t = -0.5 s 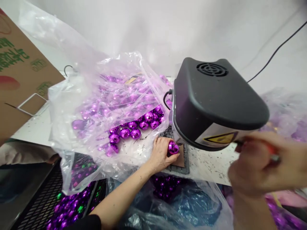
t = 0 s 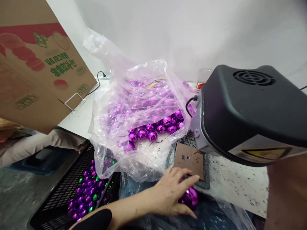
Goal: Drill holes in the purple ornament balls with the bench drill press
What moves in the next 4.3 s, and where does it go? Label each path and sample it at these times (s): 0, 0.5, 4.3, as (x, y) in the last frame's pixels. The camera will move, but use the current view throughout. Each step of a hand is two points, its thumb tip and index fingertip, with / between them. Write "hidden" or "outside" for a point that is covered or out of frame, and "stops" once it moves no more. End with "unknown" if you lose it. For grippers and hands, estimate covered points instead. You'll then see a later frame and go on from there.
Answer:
left hand: (192, 203)/(196, 173) (158, 139)/(157, 128) (168, 133)/(163, 127)

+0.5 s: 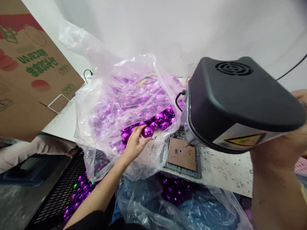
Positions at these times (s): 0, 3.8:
left hand: (151, 137)/(149, 126) (161, 130)/(156, 125)

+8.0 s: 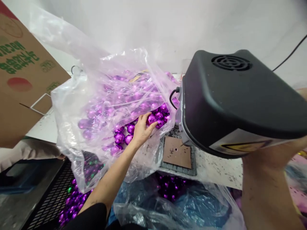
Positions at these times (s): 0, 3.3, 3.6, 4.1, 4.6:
purple ornament ball: (152, 120) (179, 149) (177, 163) hidden hidden
purple ornament ball: hidden (143, 125) (143, 125) (142, 123) (165, 144)
left hand: (157, 122)/(153, 114) (185, 155)/(182, 143) (182, 172)/(183, 154) (143, 129)/(150, 122) (166, 142)/(167, 137)
right hand: (292, 96)/(262, 108) outside/(268, 132) (285, 94)/(259, 106) (280, 91)/(259, 103) (278, 92)/(258, 103)

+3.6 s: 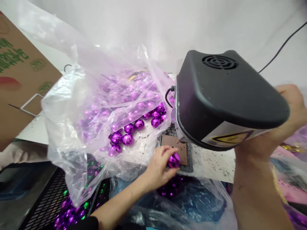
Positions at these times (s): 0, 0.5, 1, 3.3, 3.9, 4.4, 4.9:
red-tipped drill press feed handle: hidden hidden hidden (237, 175) hidden hidden (279, 99)
purple ornament ball: (140, 125) (139, 122) (161, 142) (177, 146) (176, 146) hidden hidden
left hand: (179, 170)/(180, 152) (141, 128)/(148, 121) (163, 141)/(164, 135) (182, 153)/(180, 141) (181, 153)/(178, 140) (174, 165)/(176, 146) (156, 124)/(154, 117)
right hand: (269, 91)/(248, 103) (264, 89)/(248, 100) (263, 89)/(247, 100) (217, 160)/(219, 162) unknown

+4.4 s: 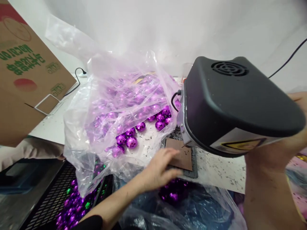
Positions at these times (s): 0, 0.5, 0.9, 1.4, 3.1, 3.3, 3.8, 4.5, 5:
red-tipped drill press feed handle: hidden (293, 106) (294, 110) (297, 109) hidden hidden (247, 184) (272, 145) (296, 106)
purple ornament ball: (160, 126) (156, 124) (169, 145) (177, 147) (181, 150) (181, 150) (182, 150) (180, 150) (183, 192)
left hand: (179, 169)/(181, 150) (161, 127)/(159, 119) (172, 142)/(171, 139) (181, 152)/(178, 142) (187, 155)/(184, 146) (187, 156)/(184, 146) (186, 157)/(184, 145) (186, 154)/(182, 143) (166, 154)/(164, 140)

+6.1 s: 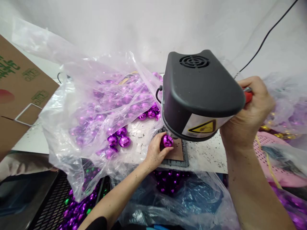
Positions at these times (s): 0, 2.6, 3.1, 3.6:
purple ornament ball: (167, 141) (174, 170) hidden hidden
purple ornament ball: (124, 142) (124, 142) (126, 139) (159, 141)
left hand: (171, 146)/(167, 135) (181, 180)/(178, 155) (127, 143)/(131, 133) (163, 139)/(161, 134)

